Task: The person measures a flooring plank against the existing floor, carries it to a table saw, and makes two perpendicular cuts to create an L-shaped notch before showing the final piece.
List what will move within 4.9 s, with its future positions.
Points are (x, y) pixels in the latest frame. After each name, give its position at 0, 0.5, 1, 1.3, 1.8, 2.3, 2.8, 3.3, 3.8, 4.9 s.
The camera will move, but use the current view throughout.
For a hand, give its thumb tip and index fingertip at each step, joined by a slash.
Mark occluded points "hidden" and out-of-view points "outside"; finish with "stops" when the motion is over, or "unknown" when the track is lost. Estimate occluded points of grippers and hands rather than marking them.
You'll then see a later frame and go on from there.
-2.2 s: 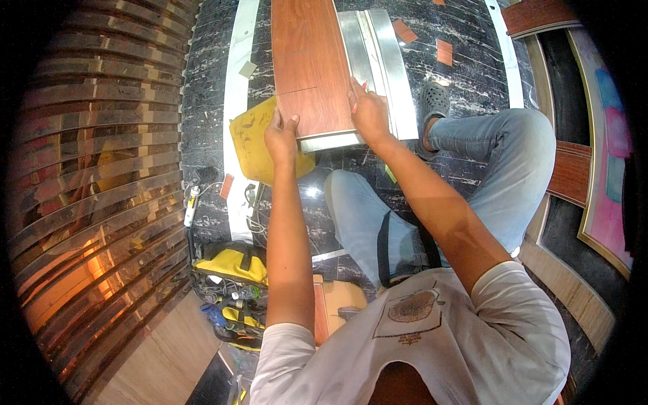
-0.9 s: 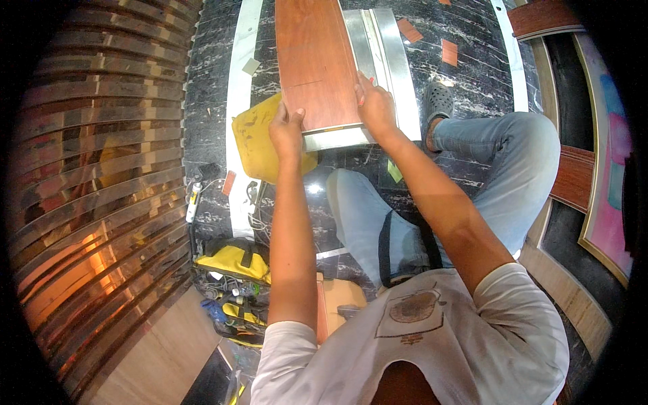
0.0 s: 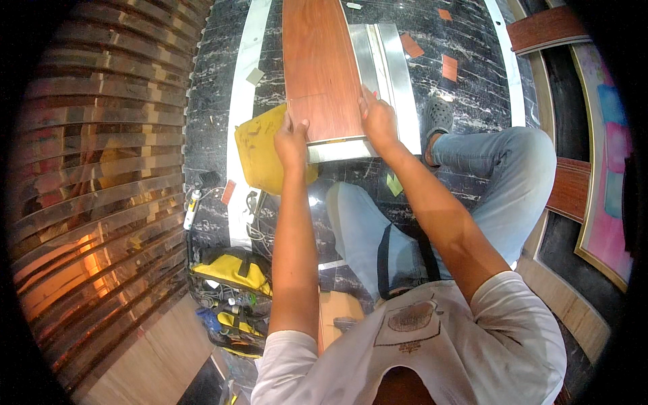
red pencil: (376, 94) (377, 92) (377, 91) (377, 91) (376, 92) (375, 91) (375, 92) (374, 95) (375, 102) (377, 121)
right hand: (361, 102)/(364, 88) (362, 100)/(365, 86) (364, 101)/(365, 86) (361, 101)/(364, 86) (363, 103)/(365, 86) (360, 99)/(365, 86) (361, 100)/(364, 87) (361, 104)/(364, 90) (365, 120)/(364, 97) (362, 128)/(367, 114)

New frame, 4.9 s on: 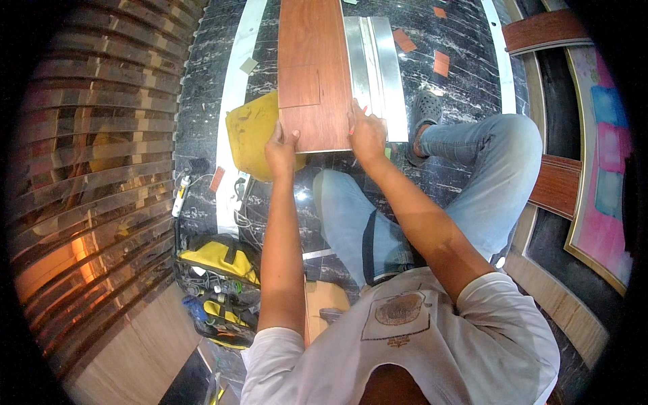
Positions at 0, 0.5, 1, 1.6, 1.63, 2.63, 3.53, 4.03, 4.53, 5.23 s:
long reddish-brown flooring plank: (314, 57) (314, 56) (315, 58) (315, 63) (316, 63) (312, 68) (322, 45) (328, 45) (333, 46) (336, 46)
left hand: (296, 132)/(277, 121) (296, 140)/(279, 126) (297, 145)/(279, 133) (297, 153)/(280, 141) (298, 153)/(280, 141) (299, 162)/(281, 150) (306, 131)/(290, 117) (317, 132)/(302, 120) (322, 133)/(306, 120) (325, 135)/(308, 123)
right hand: (350, 116)/(355, 102) (351, 125)/(354, 110) (350, 132)/(355, 115) (356, 146)/(356, 123) (356, 146)/(356, 123) (353, 150)/(357, 133) (361, 89)/(370, 85) (370, 89)/(378, 85) (376, 93)/(382, 89) (377, 97)/(384, 90)

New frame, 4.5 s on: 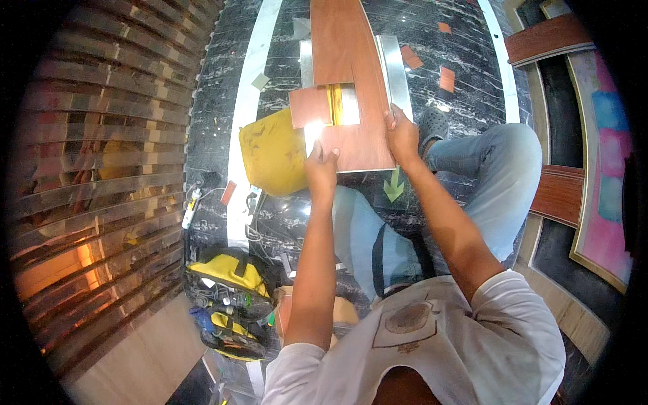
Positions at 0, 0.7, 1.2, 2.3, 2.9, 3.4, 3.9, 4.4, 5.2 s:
left hand: (336, 150)/(320, 136) (339, 151)/(322, 139) (338, 152)/(322, 139) (339, 159)/(322, 146) (340, 166)/(319, 155) (338, 173)/(319, 159) (337, 176)/(318, 164) stops
right hand: (388, 111)/(394, 106) (389, 114)/(395, 108) (387, 116)/(393, 109) (387, 123)/(393, 115) (388, 130)/(393, 121) (388, 136)/(394, 127) (386, 140)/(393, 131) stops

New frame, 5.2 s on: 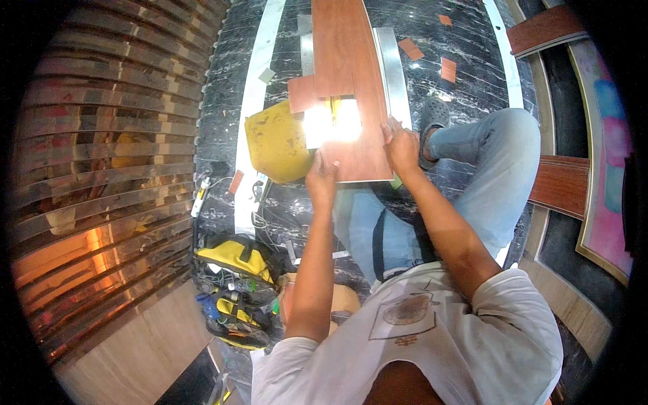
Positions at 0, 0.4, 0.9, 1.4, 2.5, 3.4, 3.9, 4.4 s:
long reddish-brown flooring plank: (346, 67) (349, 67) (361, 104) (360, 127) (366, 79) (365, 79) (356, 92) (349, 66)
red pencil: hidden hidden hidden hidden (480, 96) (473, 118) (473, 139) (475, 128)
left hand: (336, 163)/(318, 151) (332, 172)/(316, 167) (378, 223)/(370, 214) (378, 291)/(351, 277) (231, 140)/(238, 138) (264, 96)/(264, 93) (277, 100)/(270, 101) (271, 61)/(271, 60)
right hand: (384, 127)/(391, 119) (386, 123)/(392, 129) (390, 162)/(396, 173) (396, 48)/(393, 54) (476, 75)/(478, 75) (468, 95)/(472, 98) (472, 116)/(474, 120) (472, 106)/(471, 108)

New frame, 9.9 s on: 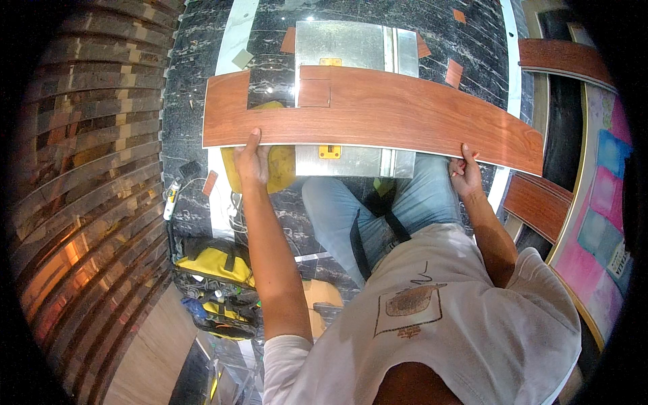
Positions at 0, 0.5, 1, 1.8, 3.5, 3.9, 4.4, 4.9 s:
long reddish-brown flooring plank: (375, 109) (377, 112) (377, 111) (393, 136) (362, 243) (345, 244) (354, 272) (374, 212)
red pencil: (463, 166) (462, 168) (464, 167) (486, 171) hidden hidden hidden hidden
left hand: (257, 130)/(251, 121) (257, 133)/(250, 126) (257, 132)/(246, 123) (292, 184)/(270, 167) (352, 295)/(351, 286) (337, 308)/(337, 298) (362, 310)/(352, 293) (339, 306)/(328, 284)
right hand: (467, 144)/(464, 149) (466, 146)/(466, 149) (468, 145)/(472, 152) (494, 151)/(494, 153) (387, 0)/(389, 6) (339, 20)/(351, 30) (404, 18)/(397, 16) (482, 169)/(473, 161)

